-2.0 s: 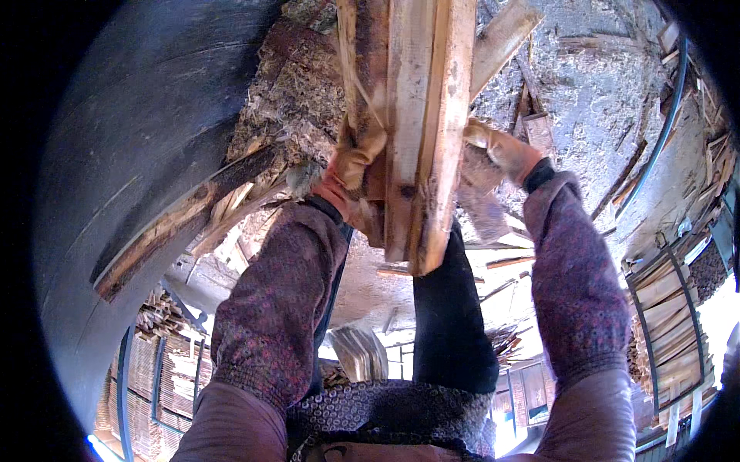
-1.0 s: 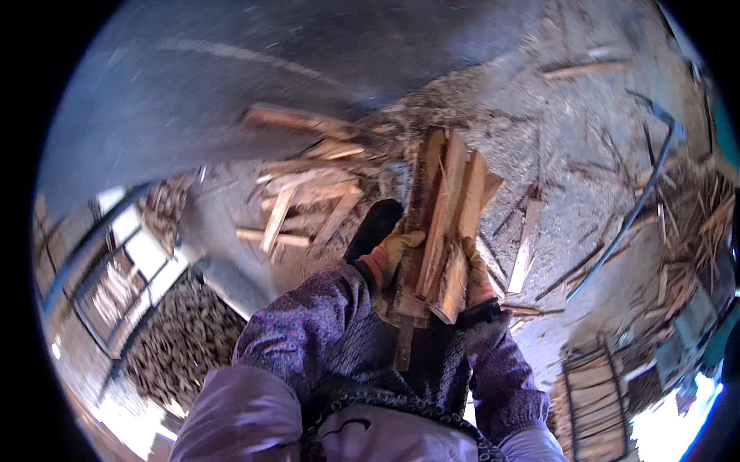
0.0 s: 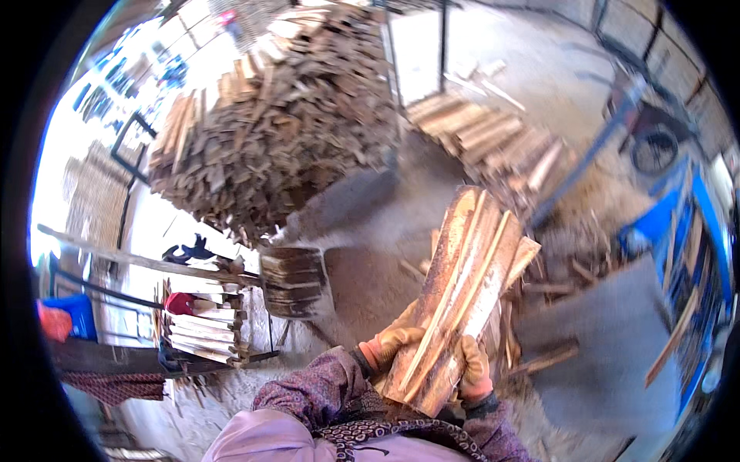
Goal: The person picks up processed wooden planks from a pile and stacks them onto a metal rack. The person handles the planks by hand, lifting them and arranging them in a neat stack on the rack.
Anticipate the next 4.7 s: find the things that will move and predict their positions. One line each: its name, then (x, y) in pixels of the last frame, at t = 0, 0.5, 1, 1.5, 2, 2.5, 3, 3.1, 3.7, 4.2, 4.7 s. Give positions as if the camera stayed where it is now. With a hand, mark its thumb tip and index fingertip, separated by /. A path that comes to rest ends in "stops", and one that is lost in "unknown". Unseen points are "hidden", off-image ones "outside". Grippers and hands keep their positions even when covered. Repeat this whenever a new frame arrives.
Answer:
bundle of wooden planks: (457, 300) (271, 92) (285, 26) hidden hidden hidden hidden hidden hidden hidden hidden
orange-brown plank: (451, 290) (451, 290) (451, 290) (451, 290) (451, 290) (451, 290) (452, 292) (443, 290) (415, 306) (423, 314) (417, 292)
yellowish rough plank: hidden hidden hidden hidden (506, 329) (506, 329) (516, 309) (512, 306) (501, 310) (447, 313) (440, 286)
left hand: (422, 336)/(427, 302) (212, 147)/(221, 122) (248, 69)/(234, 66) (276, 70)/(271, 63) (310, 179)/(310, 172) (428, 280)/(431, 267) (451, 282)/(463, 272) (446, 282)/(454, 271) (436, 287)/(436, 299) (438, 294)/(438, 306) (438, 276)/(436, 284)
right hand: (465, 340)/(456, 326) (249, 99)/(257, 99) (269, 97)/(276, 94) (442, 270)/(444, 276) (435, 329)/(435, 334) (460, 346)/(462, 355) (503, 299)/(519, 292) (496, 299)/(513, 294) (493, 301)/(505, 301) (455, 292)/(454, 297) (482, 302)/(494, 295)

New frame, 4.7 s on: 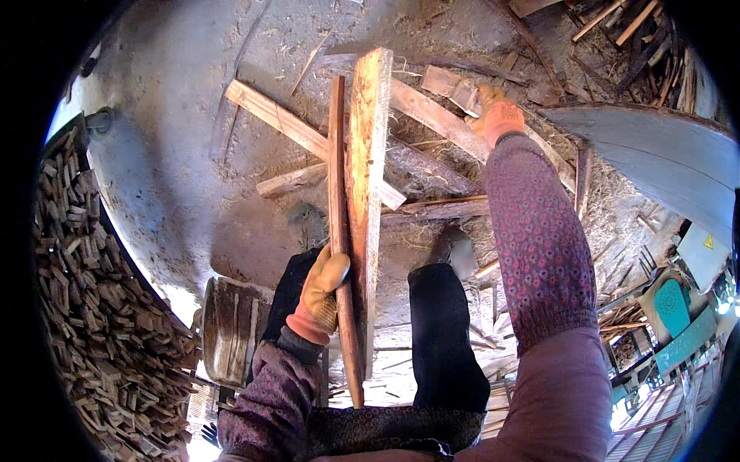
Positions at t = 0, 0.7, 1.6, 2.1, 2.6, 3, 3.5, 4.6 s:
orange-brown plank: (340, 237) (384, 254) (281, 243) (250, 237) (268, 239) (268, 228) (338, 215) hidden
yellowish rough plank: (367, 214) (406, 246) (301, 237) (271, 235) (290, 236) (292, 226) (365, 194) hidden
pale wooden plank: (523, 133) (436, 262) (328, 248) (304, 238) (323, 242) (326, 233) hidden hidden
bark-edged reddish plank: (430, 210) (430, 210) (491, 269) (400, 158) (447, 118) (448, 112) (387, 213) hidden
dark brown plank: (422, 165) (422, 165) (422, 165) (393, 159) (443, 123) (448, 115) (347, 256) hidden
flat tan plank: (439, 119) (439, 119) (439, 119) (439, 119) (453, 124) (455, 115) hidden hidden
left hand: (338, 253)/(355, 244) (360, 269)/(419, 275) (300, 239)/(337, 229) (310, 225)/(342, 216) (313, 233)/(338, 224) (317, 230)/(339, 221) (329, 239)/(343, 225) unknown
right hand: (470, 124)/(482, 88) (399, 411)/(386, 404) (485, 270)/(489, 259) (424, 202)/(437, 166) (468, 175)/(491, 138) (473, 185)/(495, 153) (385, 229)/(379, 228) unknown

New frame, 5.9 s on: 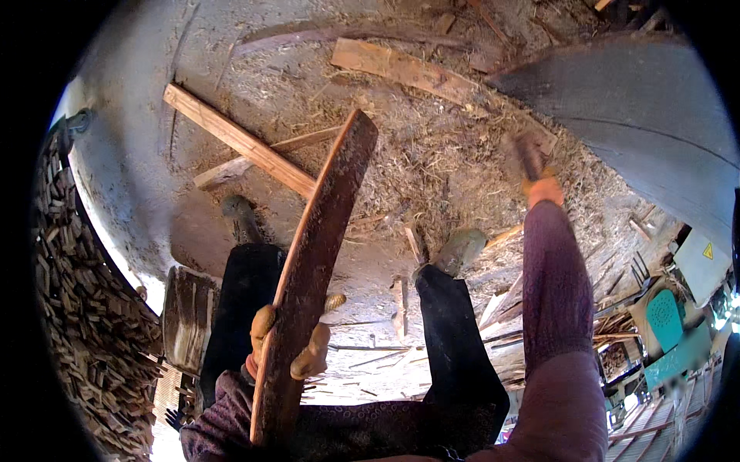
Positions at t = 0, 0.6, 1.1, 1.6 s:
sawdust-covered tan plank: (428, 76) (403, 81) (124, 357) hidden
narrow dark bark plank: (532, 162) (404, 60) (84, 387) hidden
reddish-brown flat plank: (310, 271) (254, 255) (158, 374) (100, 408)
left hand: (268, 298)/(331, 301) (227, 270)/(287, 286) (146, 375)/(176, 376) (99, 416)/(108, 407)
right hand: (524, 184)/(540, 170) (421, 107)/(435, 64) (75, 380)/(98, 355) unknown

